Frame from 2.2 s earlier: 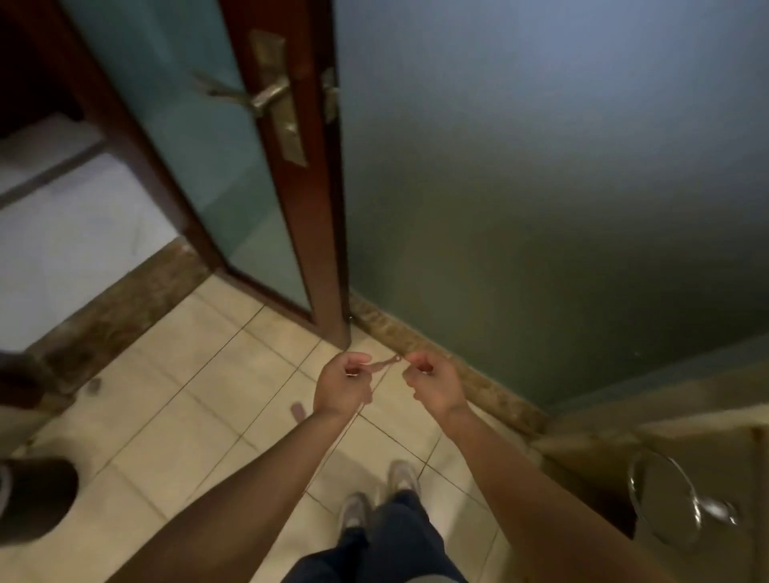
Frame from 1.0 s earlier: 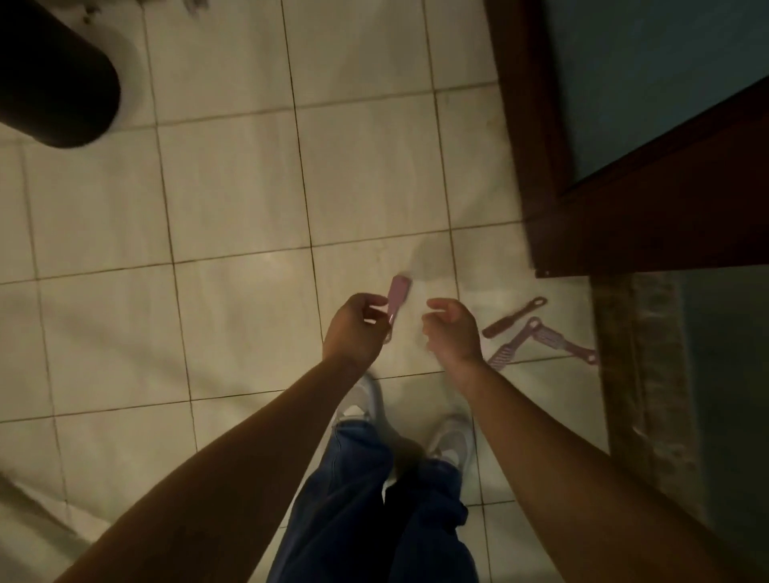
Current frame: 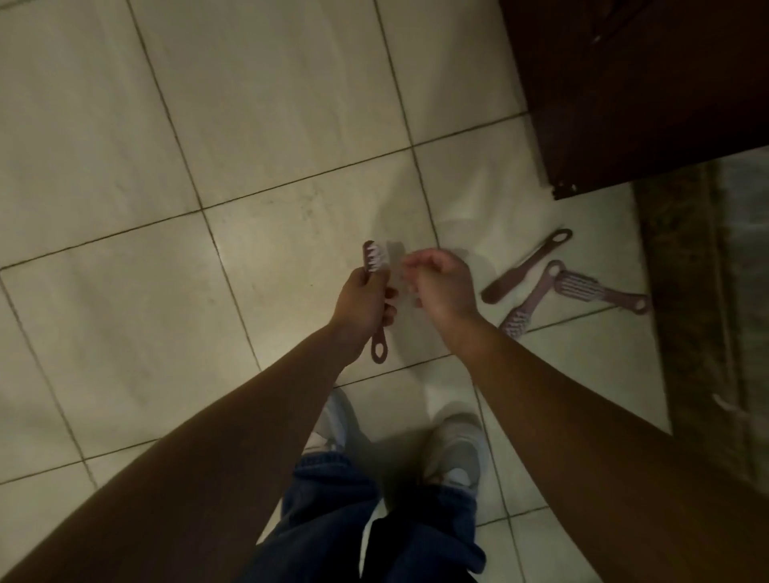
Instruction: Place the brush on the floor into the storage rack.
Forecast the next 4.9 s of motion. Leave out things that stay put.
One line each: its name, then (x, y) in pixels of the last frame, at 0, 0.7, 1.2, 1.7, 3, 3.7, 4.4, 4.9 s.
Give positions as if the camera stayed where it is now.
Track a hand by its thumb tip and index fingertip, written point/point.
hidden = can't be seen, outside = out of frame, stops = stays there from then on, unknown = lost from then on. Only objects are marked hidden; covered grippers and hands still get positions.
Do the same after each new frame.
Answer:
pink scrub brush: (377, 301) (442, 314) (447, 386) hidden hidden hidden hidden hidden
pink scrub brush: (526, 266) (528, 267) (538, 348) hidden hidden hidden hidden hidden
left hand: (387, 268)/(392, 279) (451, 282)/(455, 297) (459, 311)/(470, 349) unknown
right hand: (413, 274)/(400, 263) (514, 296)/(499, 269) (527, 315)/(515, 290) unknown

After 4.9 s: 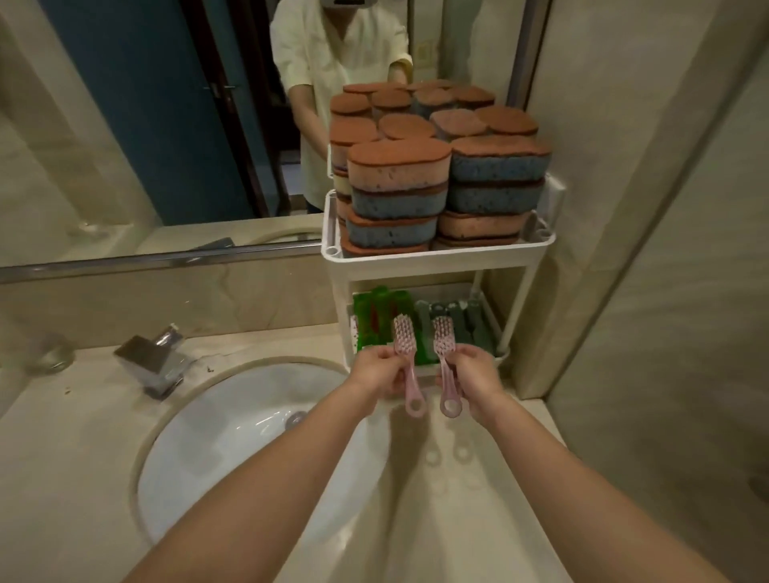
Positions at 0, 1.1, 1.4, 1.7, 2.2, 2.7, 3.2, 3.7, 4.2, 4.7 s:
pink scrub brush: (410, 364) (430, 330) (430, 329) (426, 328) (426, 328) hidden hidden hidden hidden hidden
pink scrub brush: (447, 365) (446, 330) (444, 329) (443, 326) (443, 326) hidden hidden hidden hidden hidden
left hand: (406, 357)/(410, 357) (427, 319)/(427, 319) (429, 320)/(426, 319) (399, 348)/(402, 338) (226, 463)/(230, 446) outside outside unknown
right hand: (449, 355)/(438, 355) (446, 317)/(443, 318) (452, 321)/(445, 319) (433, 337)/(427, 330) (279, 437)/(269, 429) outside outside unknown

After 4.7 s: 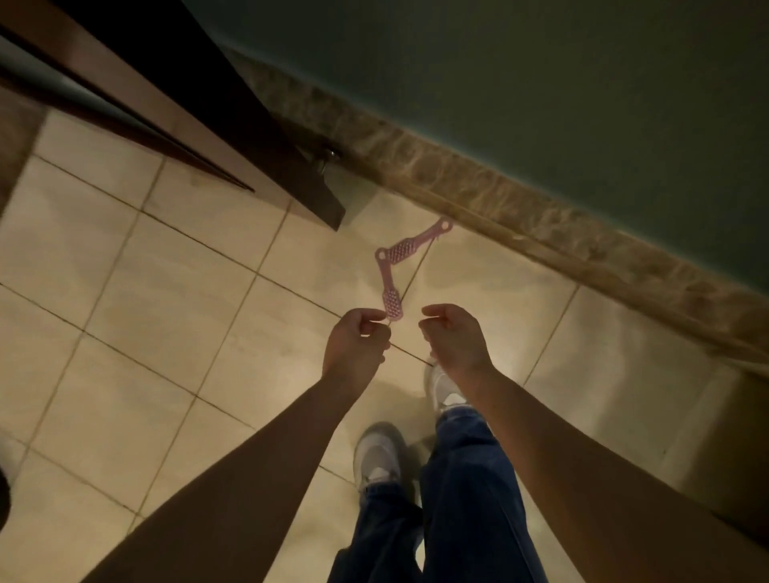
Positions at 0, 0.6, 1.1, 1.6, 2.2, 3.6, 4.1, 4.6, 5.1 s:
pink scrub brush: (388, 284) (388, 284) (380, 286) (373, 271) (374, 303) hidden hidden hidden hidden
pink scrub brush: (419, 240) (419, 240) (419, 240) (420, 246) (426, 312) hidden hidden hidden hidden
left hand: (385, 327)/(386, 314) (379, 303)/(377, 295) (385, 295)/(386, 297) (374, 273)/(376, 279) (374, 307)/(369, 307) unknown
right hand: (427, 328)/(419, 313) (410, 305)/(400, 301) (390, 304)/(383, 299) (410, 263)/(404, 239) (413, 303)/(416, 298) unknown

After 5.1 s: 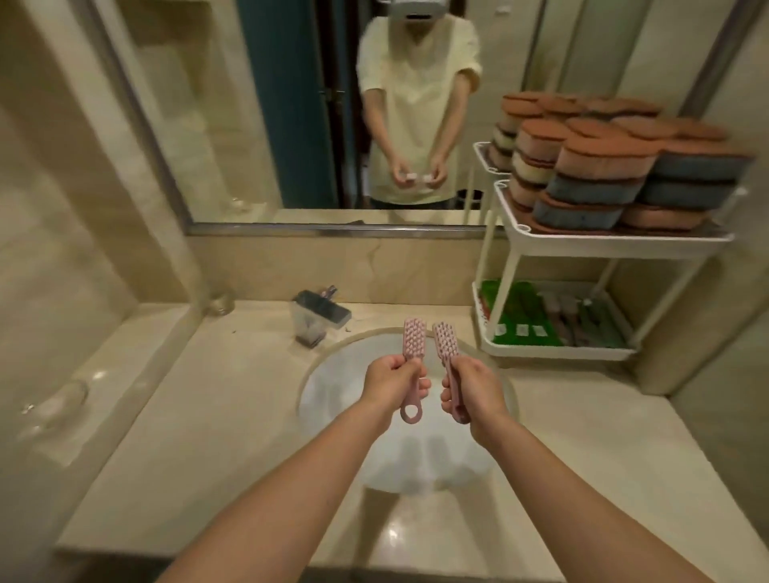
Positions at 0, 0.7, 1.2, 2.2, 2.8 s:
pink scrub brush: (412, 370) (548, 349) (573, 322) (608, 312) (616, 320)
pink scrub brush: (453, 371) (595, 357) (602, 313) (588, 306) (588, 306)
left hand: (416, 360)/(421, 367) (554, 341)/(557, 350) (573, 321)/(576, 321) (605, 313)/(612, 309) (606, 320)/(609, 317)
right hand: (454, 366)/(443, 370) (598, 357)/(589, 358) (606, 319)/(603, 303) (624, 335)/(619, 344) (623, 341)/(616, 345)

